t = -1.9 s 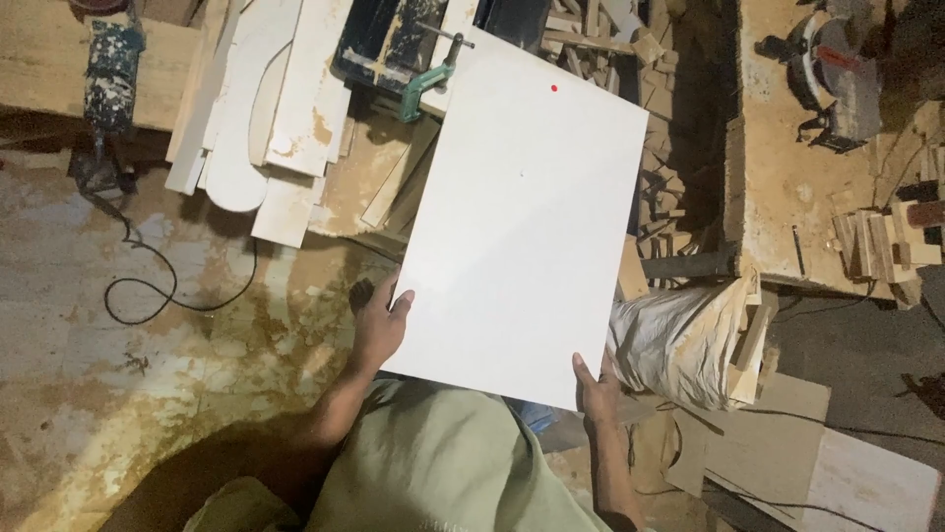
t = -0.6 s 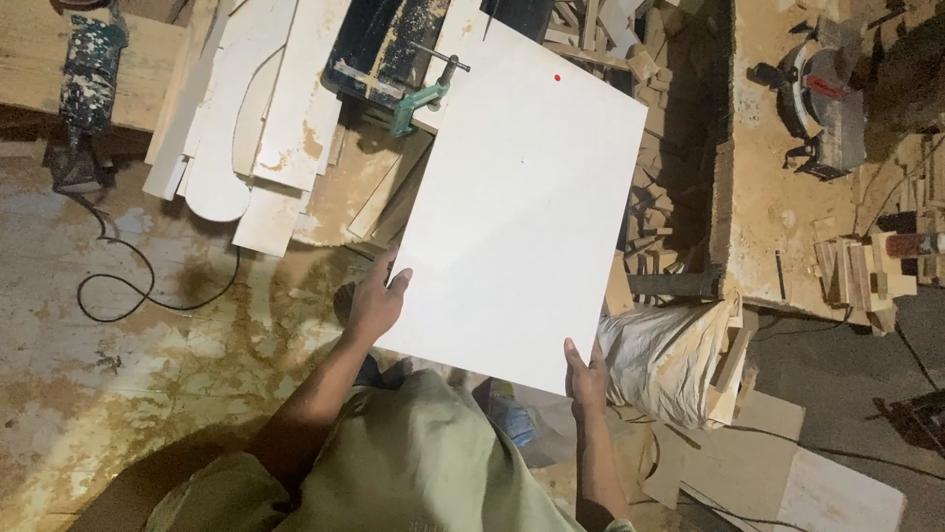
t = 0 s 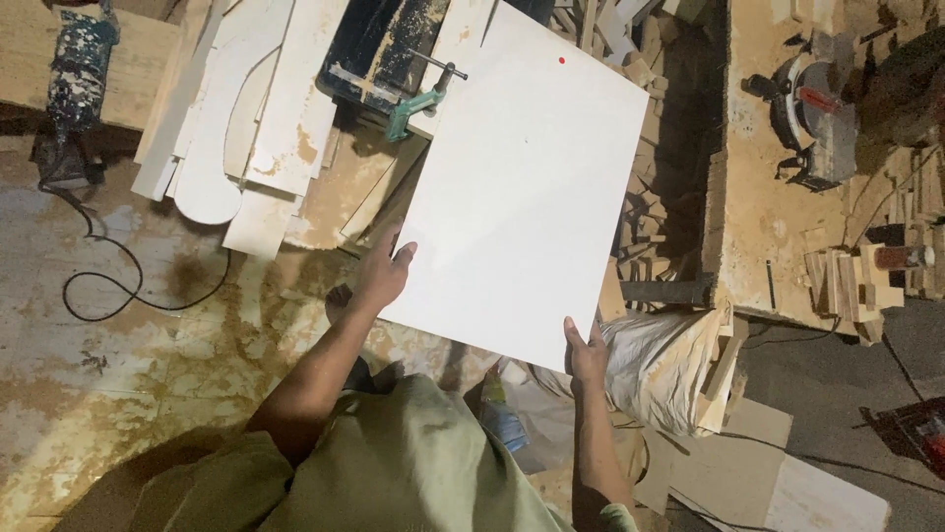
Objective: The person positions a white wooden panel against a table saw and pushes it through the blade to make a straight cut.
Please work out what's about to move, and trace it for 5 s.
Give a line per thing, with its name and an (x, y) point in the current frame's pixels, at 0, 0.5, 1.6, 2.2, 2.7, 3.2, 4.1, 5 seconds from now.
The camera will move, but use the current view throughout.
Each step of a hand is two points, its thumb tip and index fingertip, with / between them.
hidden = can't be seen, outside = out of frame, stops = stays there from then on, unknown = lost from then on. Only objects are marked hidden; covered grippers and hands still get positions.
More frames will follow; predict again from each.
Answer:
white wooden panel with red dot: (520, 195) (526, 170) (536, 138) (548, 108) (550, 97) (556, 74) (557, 59) (562, 48)
left hand: (415, 241)/(400, 223) (424, 216)/(408, 198) (439, 174)/(413, 171) (450, 205)/(426, 188) (425, 187)/(400, 187) (439, 165)/(411, 172) (452, 129)/(435, 157) (456, 127)/(436, 151)
right hand: (563, 313)/(584, 306) (565, 291)/(585, 284) (582, 248)/(601, 248) (585, 228)/(604, 233) (590, 213)/(608, 223) (596, 195)/(611, 208) (603, 189)/(611, 204) (605, 167)/(618, 193)

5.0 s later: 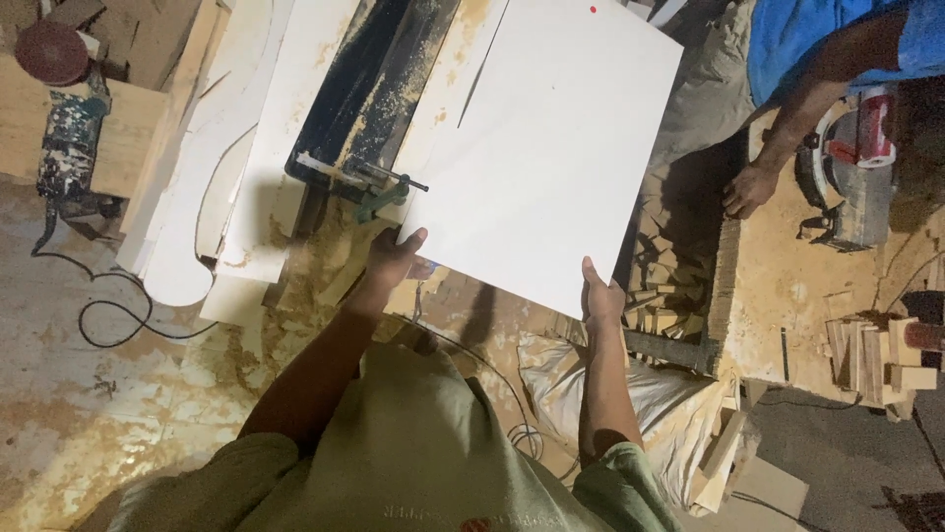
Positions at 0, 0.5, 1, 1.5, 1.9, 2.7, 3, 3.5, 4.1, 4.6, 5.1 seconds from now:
white wooden panel with red dot: (542, 140) (541, 142) (541, 140) (542, 139) (541, 133) (545, 126) (544, 125) (549, 118) (555, 106) (561, 94) (565, 78)
left hand: (424, 226)/(409, 240) (417, 225)/(402, 236) (422, 226)/(407, 240) (424, 228)/(407, 239) (421, 217)/(410, 241) (489, 249)/(482, 257) (493, 243)/(489, 253) (497, 234)/(492, 243) (494, 219)/(489, 228) (497, 199)/(493, 210) (511, 183)/(500, 194)
right hand: (587, 260)/(605, 279) (586, 260)/(605, 280) (590, 259)/(610, 279) (586, 259)/(610, 282) (594, 251)/(617, 272) (594, 238)/(616, 262) (587, 229)/(609, 256) (594, 222)/(611, 245) (602, 205)/(620, 231) (609, 192)/(609, 221) (619, 176)/(605, 210)

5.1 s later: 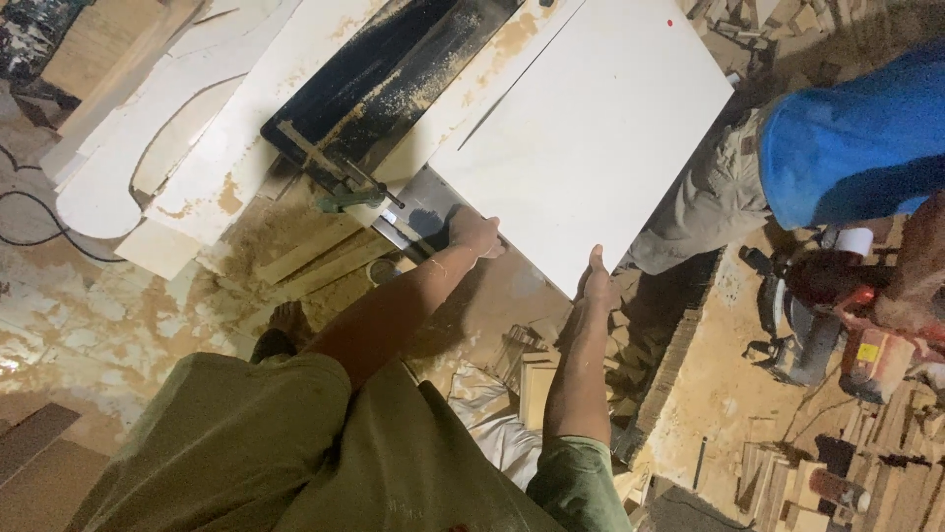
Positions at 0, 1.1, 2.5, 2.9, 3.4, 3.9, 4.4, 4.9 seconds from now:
white wooden panel with red dot: (580, 136) (591, 121) (595, 146) (597, 138) (590, 146) (588, 189) (589, 204) (582, 192)
narrow white wooden strip: hidden (518, 67) (518, 67) (518, 67) (522, 61) outside (38, 31) (61, 60)
left hand: (495, 220)/(481, 226) (497, 188)/(490, 203) (553, 335)/(538, 342) (481, 96)/(469, 94) (478, 95)/(464, 96) outside (9, 84)/(44, 117) (25, 181)/(30, 155)
right hand: (603, 247)/(579, 275) (601, 223)/(610, 247) (633, 239)/(649, 258) (635, 234)/(633, 230) (628, 250)/(628, 252) (612, 300)/(606, 303) (625, 326)/(627, 325) (615, 313)/(614, 315)

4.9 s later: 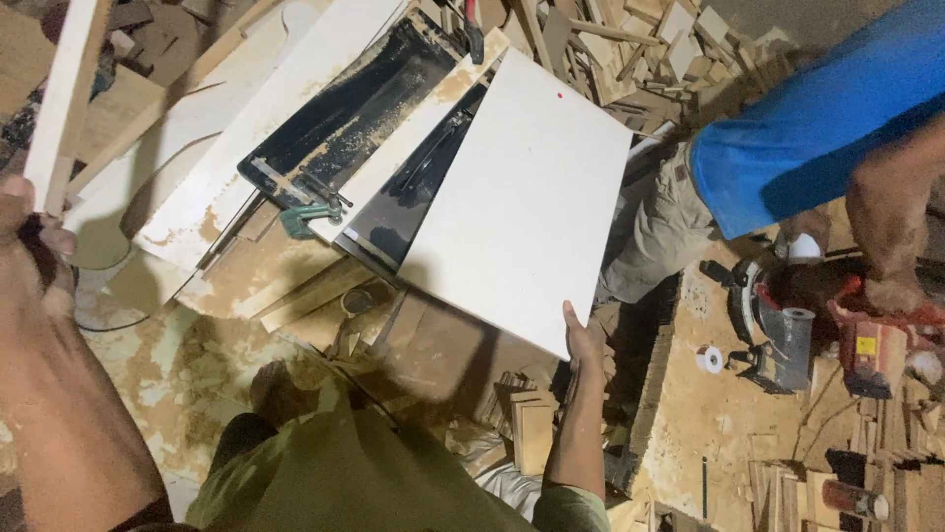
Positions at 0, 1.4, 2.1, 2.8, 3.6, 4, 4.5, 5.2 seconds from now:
white wooden panel with red dot: (521, 199) (447, 314) (384, 367) (336, 437) (327, 402) (337, 393) (341, 381) (368, 345)
narrow white wooden strip: (69, 92) (355, 127) (350, 142) stops
left hand: (27, 185)/(35, 172) (233, 196)/(231, 211) (229, 383)/(246, 362) (149, 494)/(164, 465) (140, 463)/(153, 438) (149, 455)/(164, 430) (161, 438)/(173, 415) (211, 391)/(217, 372)
right hand: (566, 303)/(571, 312) (434, 457)/(447, 466) (366, 529)/outside outside outside outside outside (382, 503)/(400, 509)

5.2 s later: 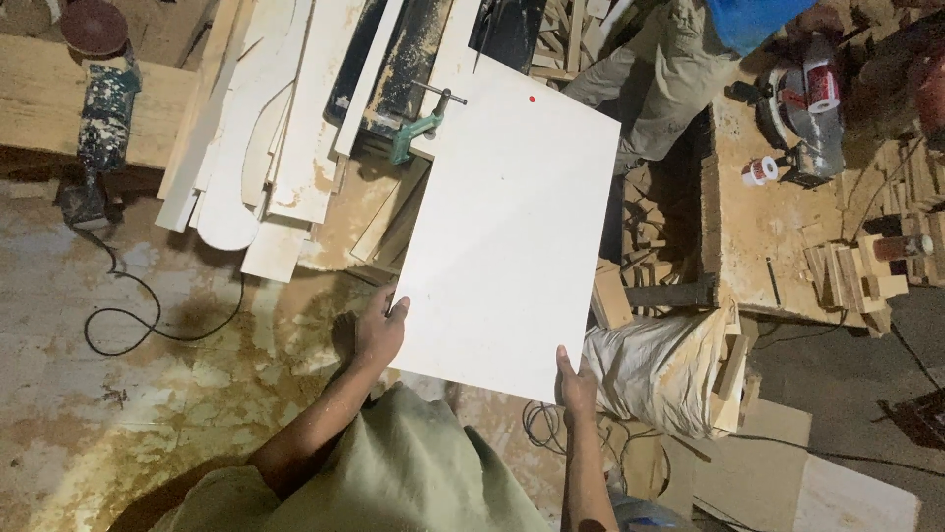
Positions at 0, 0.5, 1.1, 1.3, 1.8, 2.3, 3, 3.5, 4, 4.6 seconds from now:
white wooden panel with red dot: (505, 226) (512, 200) (516, 172) (518, 162) (522, 143) (531, 121) (537, 92) (546, 75) (547, 49) (550, 21)
left hand: (408, 295)/(394, 286) (417, 266)/(407, 256) (426, 234)/(414, 224) (427, 224)/(415, 215) (432, 199)/(414, 192) (439, 182)/(416, 182) (509, 234)/(515, 208) (519, 203)/(521, 186) (524, 175)/(524, 158) (526, 136)/(531, 120)
right hand: (558, 344)/(565, 350) (563, 314)/(570, 321) (567, 283)/(576, 291) (568, 271)/(576, 280) (568, 252)/(581, 262) (578, 233)/(587, 250) (592, 216)/(601, 235) (593, 185)/(605, 207) (600, 152)/(607, 176) (604, 121)/(610, 145)

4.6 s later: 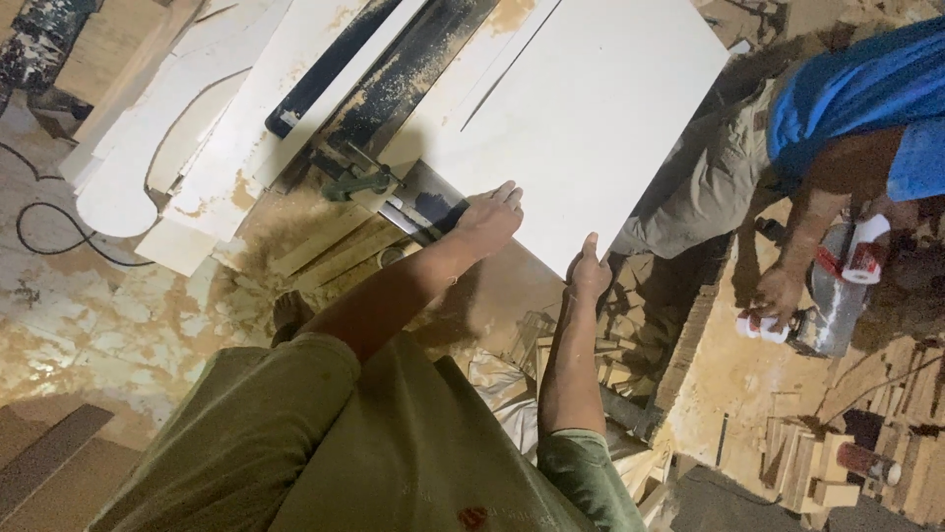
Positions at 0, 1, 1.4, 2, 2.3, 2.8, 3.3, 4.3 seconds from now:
white wooden panel with red dot: (576, 109) (607, 86) (611, 84) (610, 88) (615, 96) (618, 98) (613, 111) (508, 274)
narrow white wooden strip: hidden (590, 34) (590, 34) (590, 34) (590, 34) (590, 34) outside (375, 48)
left hand: (500, 228)/(514, 210) (533, 179)/(543, 171) (533, 196)/(544, 181) (549, 196)/(553, 184) (571, 196)/(575, 180) (597, 102)/(595, 86) outside (298, 181)/(288, 164)
right hand: (596, 238)/(598, 259) (616, 199)/(621, 225) (616, 206)/(615, 229) (626, 207)/(634, 231) (646, 202)/(657, 229) (651, 197)/(660, 225) (644, 215)/(654, 244) (500, 408)/(502, 419)

